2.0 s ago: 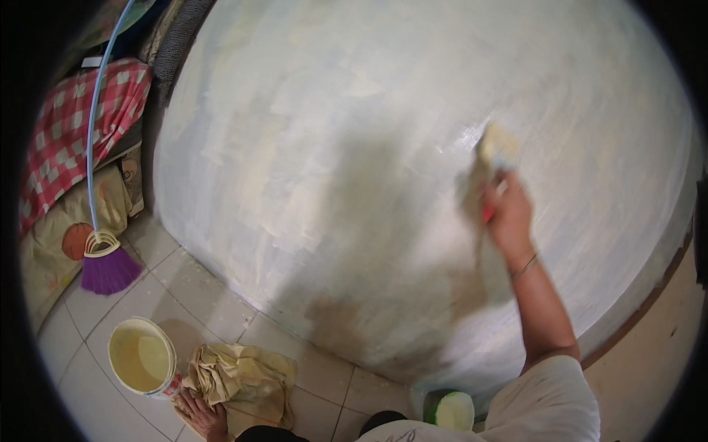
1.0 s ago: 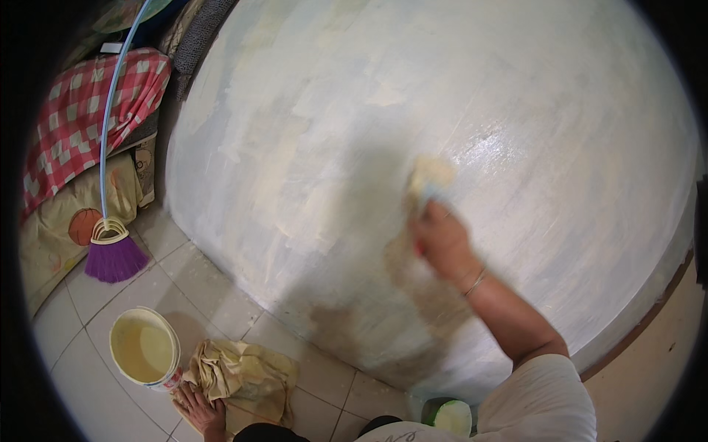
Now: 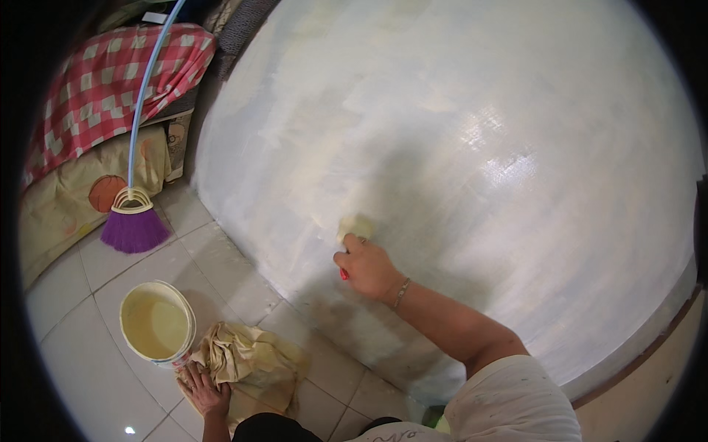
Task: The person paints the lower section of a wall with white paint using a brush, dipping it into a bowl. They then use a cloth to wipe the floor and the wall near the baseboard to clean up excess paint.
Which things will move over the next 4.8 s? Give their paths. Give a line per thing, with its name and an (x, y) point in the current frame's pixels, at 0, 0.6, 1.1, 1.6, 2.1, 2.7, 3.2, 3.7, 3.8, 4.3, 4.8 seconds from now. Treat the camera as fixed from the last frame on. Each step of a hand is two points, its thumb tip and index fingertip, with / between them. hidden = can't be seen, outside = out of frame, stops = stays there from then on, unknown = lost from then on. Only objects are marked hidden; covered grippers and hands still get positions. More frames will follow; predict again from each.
red-handled paintbrush: (353, 236) (462, 85) (326, 226) (410, 76) (304, 165) (283, 159) (355, 46) (256, 214) (272, 205) (323, 108) (281, 218)
right hand: (350, 260)/(350, 259) (451, 105)/(452, 102) (326, 226)/(325, 224) (381, 93)/(386, 93) (305, 153)/(301, 152) (262, 178)/(261, 177) (344, 52)/(341, 52) (260, 213)/(259, 214) (270, 205)/(269, 205) (295, 133)/(294, 131) (283, 220)/(279, 221)

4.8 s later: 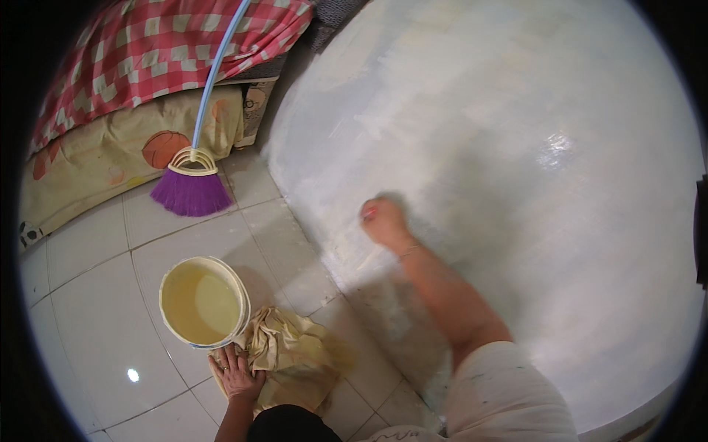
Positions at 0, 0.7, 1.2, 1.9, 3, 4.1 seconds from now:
red-handled paintbrush: (368, 213) (426, 237) (504, 197) (365, 280) (553, 212) (506, 294)
right hand: (370, 216)/(365, 215) (407, 257)/(409, 256) (491, 214)/(490, 204) (367, 285)/(366, 281) (529, 240)/(531, 222) (484, 328)/(487, 327)

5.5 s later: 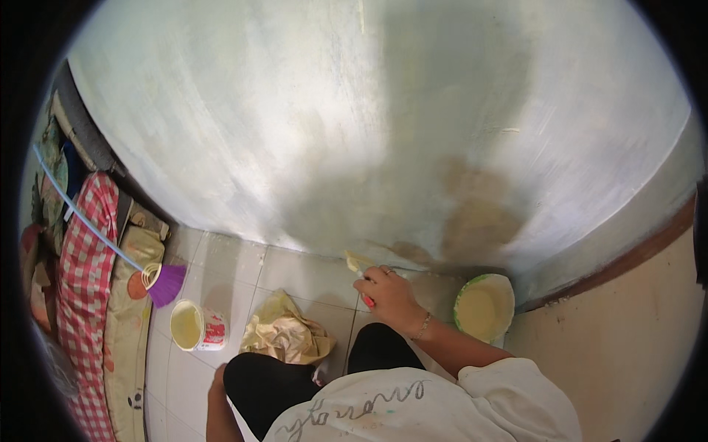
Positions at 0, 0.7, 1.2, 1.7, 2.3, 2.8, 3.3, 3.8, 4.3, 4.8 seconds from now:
red-handled paintbrush: (361, 275) (441, 266) (375, 282) (338, 287) (305, 249) (319, 239) (316, 247) (332, 200) (353, 201) (382, 267)
left hand: (236, 369)/(232, 364) (276, 339)/(250, 304) (252, 366)/(226, 340) (255, 381)/(227, 352) (268, 396)/(237, 360) (268, 397)/(236, 356) (271, 400)/(239, 358) (240, 414)/(197, 369) (248, 418)/(207, 369) (250, 419)/(211, 368)
right hand: (367, 295)/(359, 289) (449, 286)/(449, 273) (383, 297)/(378, 287) (345, 295)/(338, 290) (311, 258)/(307, 255) (324, 244)/(317, 239) (323, 252)/(317, 251) (336, 243)/(320, 235) (366, 221)/(349, 208) (389, 282)/(375, 274)

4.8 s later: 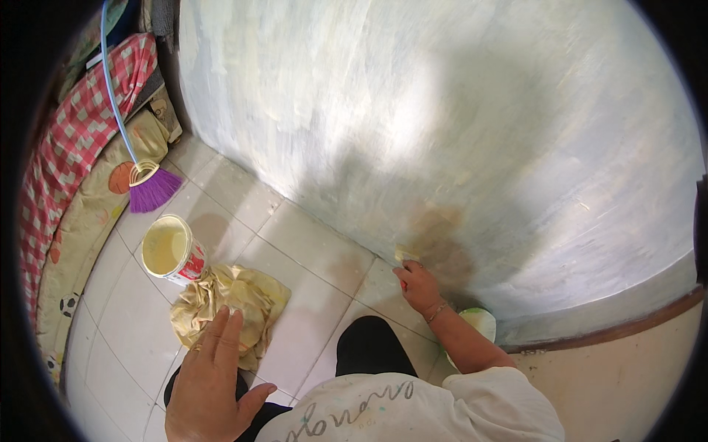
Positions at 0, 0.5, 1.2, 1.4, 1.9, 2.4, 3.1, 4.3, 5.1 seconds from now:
red-handled paintbrush: (405, 265) (500, 186) (417, 287) (456, 311) (477, 364) (453, 386) (454, 382) (402, 296) (371, 256)
green paint bowl: (473, 333) (473, 333) (473, 333) (473, 333) (473, 333) (467, 340) (451, 334) (357, 279) (326, 267)
left hand: (264, 396)/(231, 317) (275, 395)/(246, 314) (256, 394)/(237, 312) (252, 387)/(237, 308) (269, 374)/(255, 303) (264, 356)/(251, 292) (244, 386)/(224, 319) unknown
right hand: (406, 281)/(397, 269) (477, 225)/(475, 211) (423, 294)/(423, 286) (453, 309)/(453, 301) (483, 350)/(482, 350) (466, 365)/(467, 365) (457, 359)/(459, 359) (387, 277)/(392, 276) (362, 232)/(372, 243)

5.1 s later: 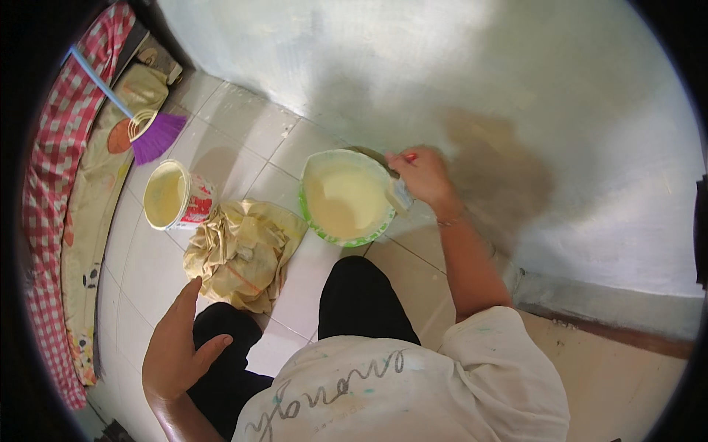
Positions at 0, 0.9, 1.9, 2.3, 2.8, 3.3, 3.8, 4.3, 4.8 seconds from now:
red-handled paintbrush: (399, 187) (360, 197) (359, 194) (376, 186) (394, 214) (389, 228) (390, 224) (384, 218) (379, 199)
left hand: (228, 344)/(196, 282) (237, 352)/(200, 285) (230, 357)/(191, 289) stops
right hand: (389, 157)/(402, 170) (359, 192)/(366, 191) (365, 184)/(368, 187) (395, 185)/(395, 182) (411, 211)/(404, 209) (409, 242)/(405, 237) (402, 232)/(407, 231) (403, 238)/(403, 225) (391, 222)/(391, 210)

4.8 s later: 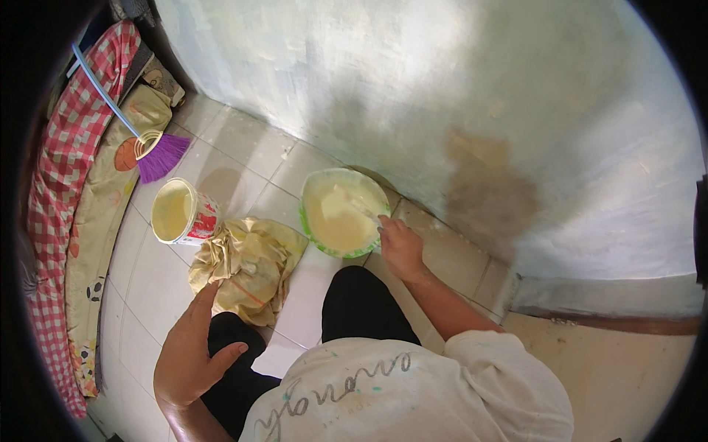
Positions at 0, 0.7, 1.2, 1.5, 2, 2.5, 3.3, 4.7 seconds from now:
red-handled paintbrush: (370, 214) (367, 221) (403, 216) (441, 223) (490, 265) (510, 284) (505, 282) (418, 220)
left hand: (243, 354)/(211, 288) (243, 356)/(211, 291) (235, 348)/(212, 287) (231, 328)/(208, 275) (220, 306)/(201, 262) (222, 298)/(206, 255) unknown
right hand: (382, 235)/(381, 224) (379, 242)/(379, 229) (409, 239)/(412, 228) (443, 246)/(447, 236) (486, 281)/(490, 278) (496, 286)/(500, 287) (494, 286)/(495, 287) (415, 239)/(419, 230)

